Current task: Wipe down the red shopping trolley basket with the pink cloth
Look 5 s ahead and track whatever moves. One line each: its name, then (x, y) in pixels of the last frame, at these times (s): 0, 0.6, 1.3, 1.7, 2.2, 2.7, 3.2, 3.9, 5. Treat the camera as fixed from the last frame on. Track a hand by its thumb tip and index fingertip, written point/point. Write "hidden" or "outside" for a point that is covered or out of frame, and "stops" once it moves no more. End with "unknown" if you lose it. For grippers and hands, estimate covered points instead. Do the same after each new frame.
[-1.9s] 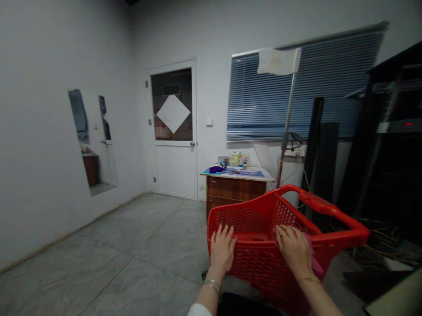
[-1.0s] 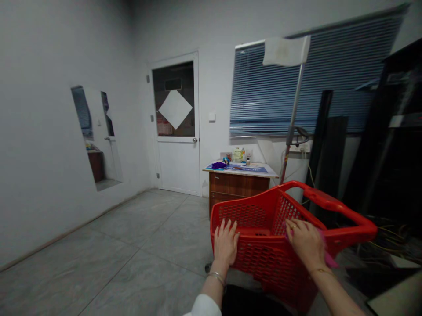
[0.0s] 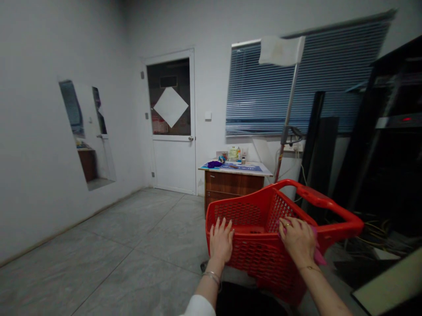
pink cloth: (315, 241) (288, 246) (268, 241) (315, 241) (266, 241) (313, 241) (270, 235) (268, 237) (289, 238)
right hand: (283, 224)/(282, 219) (262, 229)/(258, 224) (245, 230)/(241, 225) (280, 226)/(278, 220) (243, 230)/(240, 224) (281, 226)/(281, 220) (250, 230)/(247, 224) (247, 230)/(245, 224) (263, 228)/(261, 223)

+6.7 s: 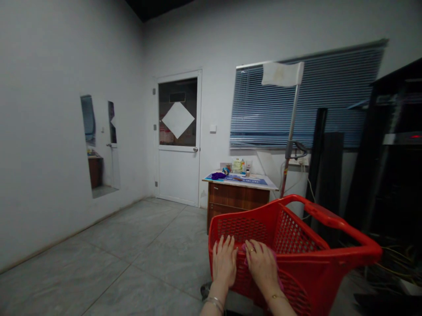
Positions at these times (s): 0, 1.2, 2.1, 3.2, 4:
red shopping trolley: (274, 255) (274, 259) (273, 256) (259, 248) (259, 246)
pink cloth: (273, 259) (330, 264) (309, 253) (323, 249) (328, 250)
left hand: (234, 251)/(234, 238) (235, 249)/(235, 238) (272, 254)/(272, 244) (276, 244)/(278, 236) (270, 241)/(275, 237)
right hand: (251, 249)/(247, 242) (294, 249)/(290, 241) (306, 249)/(301, 241) (313, 241)/(311, 237) (329, 246)/(324, 239)

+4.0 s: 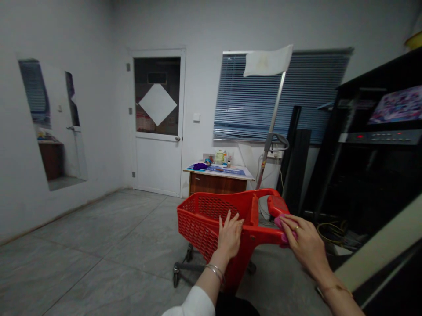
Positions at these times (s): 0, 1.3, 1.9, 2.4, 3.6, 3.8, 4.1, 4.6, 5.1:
red shopping trolley: (229, 228) (216, 231) (224, 233) (226, 231) stops
pink cloth: (283, 227) (231, 220) (229, 224) (222, 219) (234, 219) (240, 219) (238, 221) (235, 222) (249, 221)
left hand: (239, 224)/(244, 220) (211, 216)/(210, 212) (207, 213)/(211, 212) (198, 208)/(201, 206) (209, 211)/(210, 202) stops
right hand: (284, 224)/(281, 218) (232, 217)/(230, 213) (232, 224)/(229, 214) (217, 223)/(217, 212) (227, 214)/(230, 210) (234, 214)/(235, 211) (225, 217)/(223, 208) (221, 217)/(223, 210) (250, 219)/(251, 211)

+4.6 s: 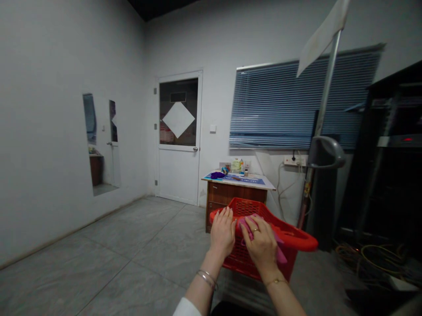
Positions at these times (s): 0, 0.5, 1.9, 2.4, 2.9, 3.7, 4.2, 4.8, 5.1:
pink cloth: (261, 232) (276, 232) (274, 232) (275, 231) (263, 228) (271, 229) (270, 230) (278, 232) (272, 231)
right hand: (246, 226)/(247, 219) (276, 230)/(277, 222) (272, 233)/(272, 225) (276, 231)/(276, 224) (261, 230)/(260, 222) (272, 231)/(271, 224) (251, 226)/(252, 220) (274, 228)/(276, 219) (254, 226)/(251, 219)

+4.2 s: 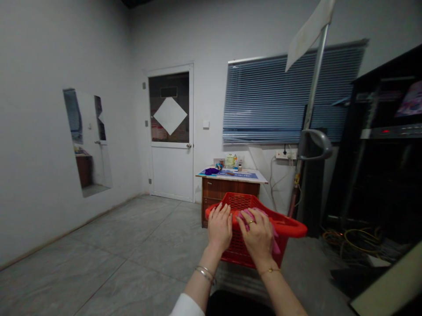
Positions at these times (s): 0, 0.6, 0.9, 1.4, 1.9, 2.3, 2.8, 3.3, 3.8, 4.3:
pink cloth: (261, 221) (269, 222) (263, 222) (264, 221) (270, 219) (267, 218) (265, 214) (268, 216) (257, 214) (263, 214)
right hand: (243, 219)/(244, 213) (265, 218)/(267, 210) (246, 218)/(243, 211) (257, 217)/(257, 211) (271, 216)/(272, 210) (247, 210)/(247, 205) (264, 211)/(265, 207) (267, 214)/(269, 208) (257, 215)/(257, 206) (250, 214)/(250, 206)

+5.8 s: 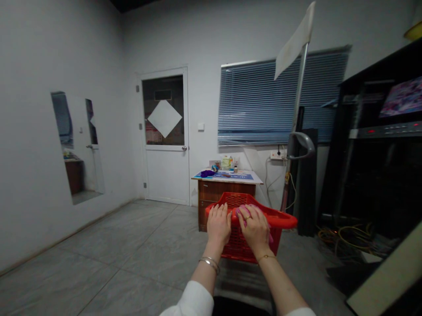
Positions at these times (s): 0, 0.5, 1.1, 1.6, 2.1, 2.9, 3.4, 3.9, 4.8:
pink cloth: (251, 214) (259, 215) (269, 216) (250, 215) (258, 216) (254, 215) (269, 216) (252, 215) (272, 218)
right hand: (242, 215)/(241, 207) (254, 213)/(256, 207) (265, 212)/(268, 208) (251, 215)/(250, 208) (243, 214)/(244, 205) (242, 216)/(240, 208) (269, 216)/(268, 209) (255, 217)/(253, 210) (271, 218)/(270, 212)

